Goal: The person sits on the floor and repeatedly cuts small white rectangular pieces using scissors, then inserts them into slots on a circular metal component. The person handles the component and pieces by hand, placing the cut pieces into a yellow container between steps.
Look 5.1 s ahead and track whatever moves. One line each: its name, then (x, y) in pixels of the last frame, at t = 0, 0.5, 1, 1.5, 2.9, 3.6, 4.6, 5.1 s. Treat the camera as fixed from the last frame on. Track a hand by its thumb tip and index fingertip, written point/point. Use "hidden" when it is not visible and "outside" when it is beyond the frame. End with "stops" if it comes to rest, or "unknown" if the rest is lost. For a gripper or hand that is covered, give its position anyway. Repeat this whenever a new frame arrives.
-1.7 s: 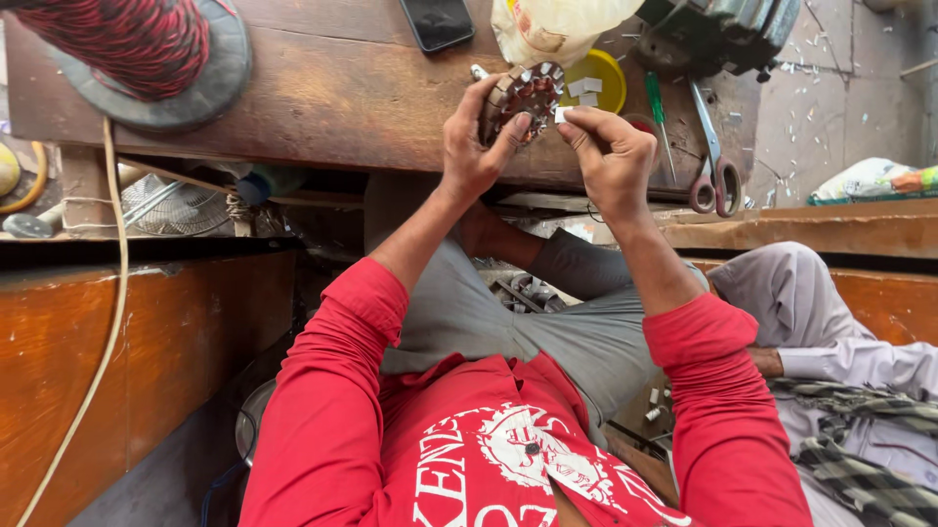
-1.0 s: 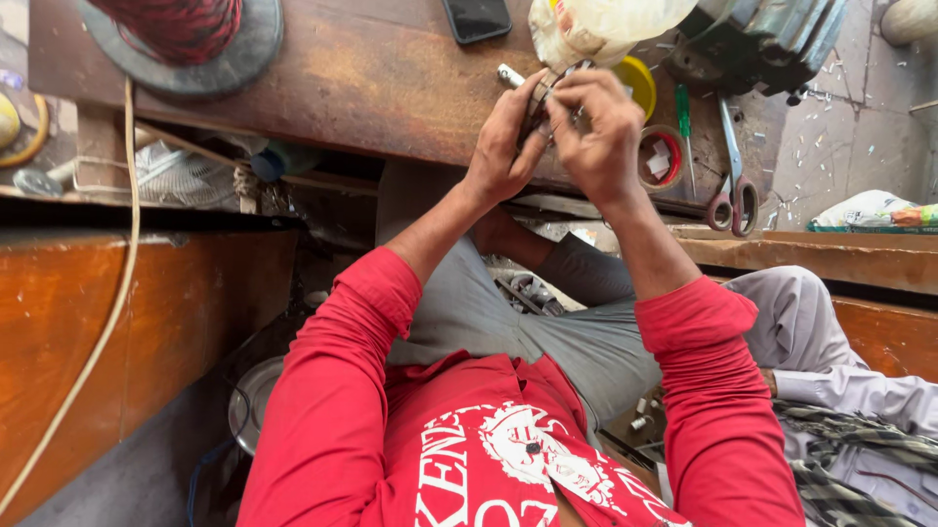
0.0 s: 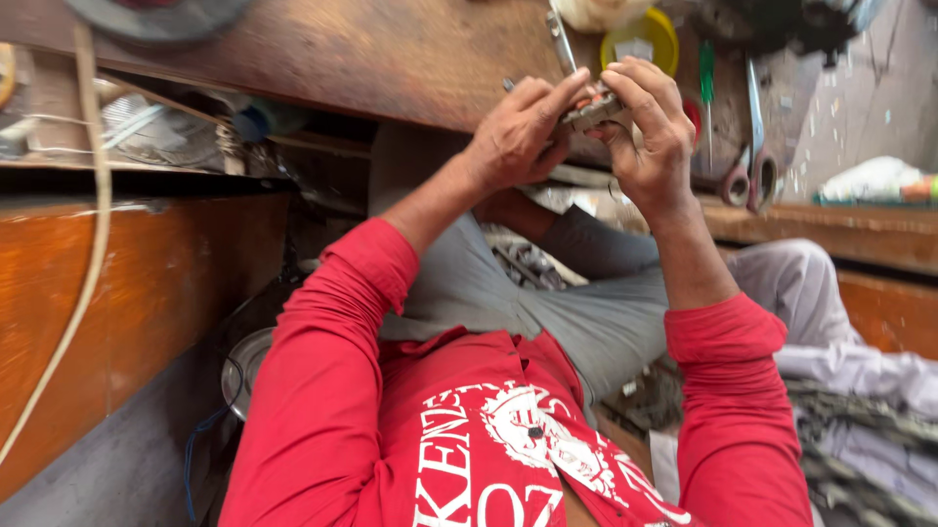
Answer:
round slotted metal stator with copper coils: (592, 110) (575, 89) (552, 81) (564, 80) (554, 66) (592, 148) (552, 86) (546, 85)
small white insulation piece: (633, 83) (633, 83) (612, 90) (622, 80) hidden hidden hidden hidden
small white insulation piece: hidden hidden hidden hidden hidden hidden (624, 50) (607, 78)
left hand: (562, 132)/(576, 70) (555, 115)/(556, 60) (540, 87)/(534, 42) (549, 92)/(544, 47) (552, 98)/(540, 41) (563, 167)/(591, 121) (541, 100)/(534, 52) (535, 87)/(523, 43)
right hand: (588, 117)/(608, 71) (657, 80)/(669, 50) (616, 97)/(628, 74) (629, 87)/(634, 76) (551, 75)/(557, 62) (584, 163)/(605, 136) (640, 56)/(642, 33) (629, 48)/(629, 39)

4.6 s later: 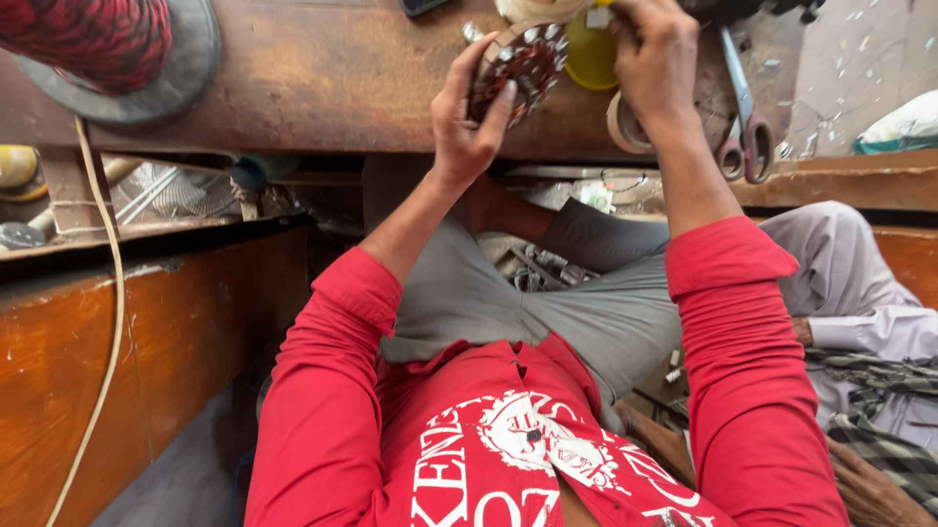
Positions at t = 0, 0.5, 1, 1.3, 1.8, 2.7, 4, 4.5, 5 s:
round slotted metal stator with copper coils: (519, 70) (515, 70) (525, 63) (529, 57) (523, 53) (513, 50) (566, 130) (509, 70) (516, 54)
small white insulation piece: (598, 18) (579, 51) (557, 91) (536, 100) (524, 61) hidden hidden hidden hidden
left hand: (512, 87)/(493, 38) (505, 74)/(482, 31) (517, 80)/(497, 30) (529, 82)/(502, 27) (520, 78)/(488, 23) (512, 82)/(485, 29) (539, 144)/(546, 100) (502, 80)/(459, 18) (515, 82)/(476, 22)
right hand: (616, 21)/outside (605, 13)/(604, 4) (564, 97)/(567, 81) (536, 114)/(542, 100) (529, 73)/(534, 70) (508, 56)/(511, 44) (565, 138)/(576, 111) (598, 8)/(612, 5) (613, 31)/(610, 15)

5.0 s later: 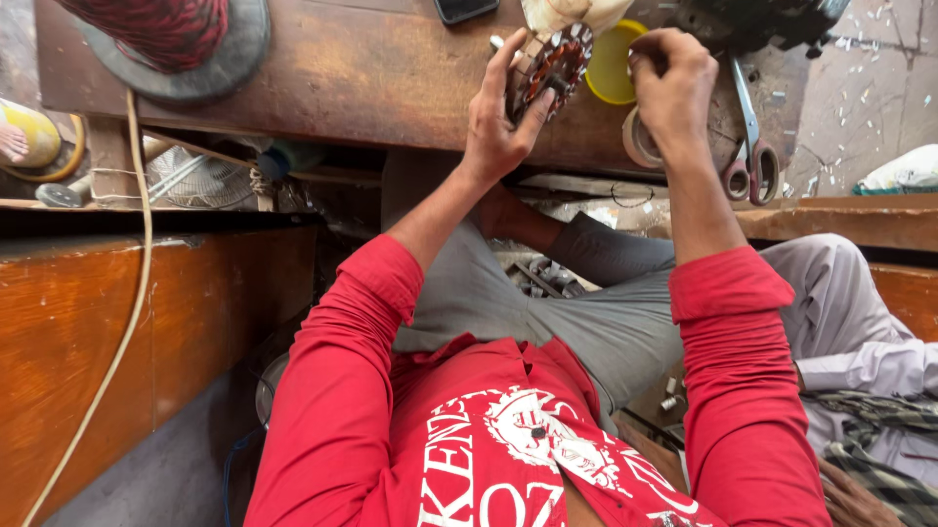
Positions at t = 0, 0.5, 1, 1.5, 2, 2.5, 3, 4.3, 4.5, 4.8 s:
round slotted metal stator with copper coils: (551, 70) (553, 76) (549, 76) (540, 69) (541, 63) (578, 130) (594, 143) (588, 141) (579, 109) (541, 86)
small white insulation piece: (632, 54) (599, 91) (559, 104) (532, 61) (528, 61) hidden hidden hidden hidden hidden
left hand: (547, 96)/(517, 38) (550, 97)/(525, 45) (556, 101)/(524, 41) (542, 98)/(523, 42) (541, 98)/(523, 40) (565, 146)/(575, 84) (555, 155)/(588, 118) (564, 157)/(581, 109) (557, 133)/(559, 90) (529, 87)/(520, 49)
right hand: (638, 56)/(636, 42) (596, 106)/(605, 90) (564, 108)/(565, 106) (542, 66)/(547, 65) (537, 73)/(538, 62) (579, 137)/(594, 94) (583, 156)/(605, 123) (585, 148)/(599, 114) (602, 128)/(640, 83) (667, 137)/(679, 124)

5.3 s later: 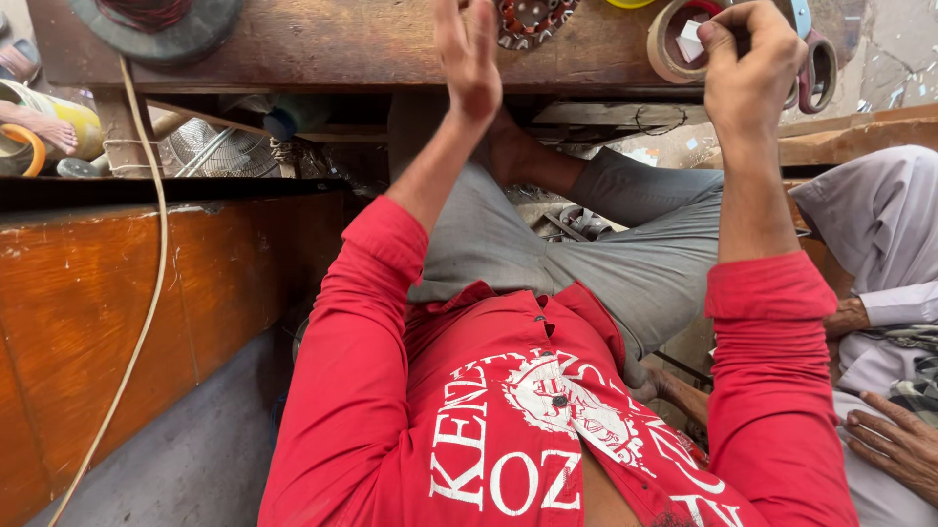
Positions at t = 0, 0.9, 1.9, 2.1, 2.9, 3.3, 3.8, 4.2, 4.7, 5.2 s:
scissors with maroon handles: (808, 44) (769, 85) (641, 135) (651, 135) (657, 125) (682, 129) (682, 128) (676, 113) (659, 135) (634, 142)
small white insulation piece: (690, 40) (620, 104) (683, 89) (695, 90) (679, 80) outside outside stops
small white insulation piece: hidden (689, 51) (689, 51) (689, 51) (689, 51) (689, 51) (668, 50) (666, 55) (664, 63) (651, 92)
right hand: (707, 29)/(714, 31) (763, 99)/(790, 90) (584, 197)/(623, 120) (588, 195)/(631, 114) (603, 164)/(642, 111) (628, 147)/(671, 114) (625, 149)/(665, 117) (610, 137)/(653, 108) (605, 162)/(646, 119) (577, 187)/(626, 116)

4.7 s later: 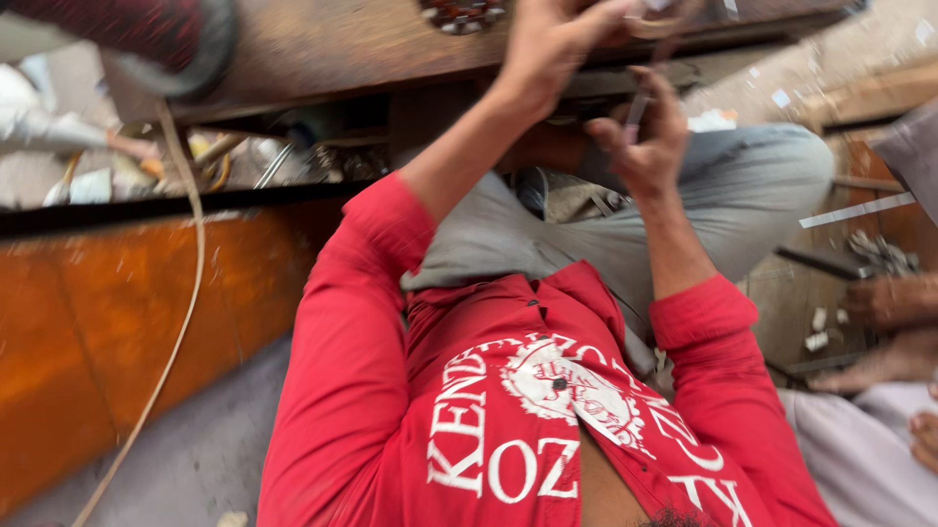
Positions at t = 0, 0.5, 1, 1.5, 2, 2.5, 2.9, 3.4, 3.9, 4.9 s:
round slotted metal stator with copper coils: (463, 10) (463, 10) (463, 10) (463, 10) (463, 10) (463, 10) (463, 10) outside outside outside
scissors with maroon handles: (645, 88) (619, 94) (618, 98) (791, 9) outside stops
small white insulation piece: (636, 9) (624, 42) (624, 48) (575, 115) (554, 141) (546, 136) (542, 116) outside outside outside
left hand: (620, 7)/(627, 4) (613, 44)/(622, 25) (608, 52)/(618, 36) (579, 110)/(586, 95) (553, 136)/(562, 126) (541, 130)/(543, 120) (537, 123)/(534, 113) outside outside outside
right hand: (592, 124)/(635, 73) (563, 153)/(608, 73) (565, 148)/(608, 81) (784, 43)/outside (561, 155)/(561, 135) (546, 153)/(544, 136) (552, 123)/(555, 116) outside outside outside

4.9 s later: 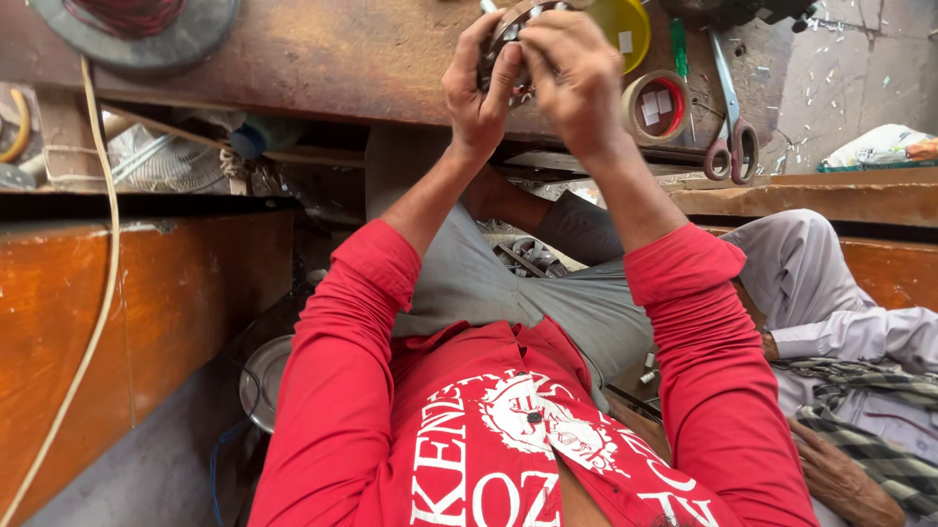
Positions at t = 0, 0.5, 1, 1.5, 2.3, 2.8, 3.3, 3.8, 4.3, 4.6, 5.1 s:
round slotted metal stator with copper coils: (522, 47) (525, 49) (529, 47) (531, 55) (525, 36) (527, 42) (515, 58) (522, 22) (558, 103) (559, 110) (558, 123)
small white insulation piece: (626, 41) (618, 36) (610, 30) (580, 78) (535, 60) (533, 41) hidden hidden hidden hidden hidden
left hand: (511, 53)/(498, 15) (496, 46)/(486, 23) (506, 47)/(493, 32) (508, 50)/(494, 28) (519, 46)/outside (510, 52)/outside (500, 57)/(494, 14) (511, 57)/(493, 5) (544, 124)/(547, 68) (544, 130)/(551, 78) (533, 136)/(543, 92)
right hand: (531, 45)/(536, 31) (621, 35)/(626, 20) (608, 44)/(617, 20) (591, 77)/(594, 59) (536, 76)/(542, 61) (539, 54)/(545, 50) (518, 38)/(516, 28) (531, 47)/(524, 34) (569, 97)/(568, 65) (570, 110)/(571, 81) (562, 122)/(564, 88)

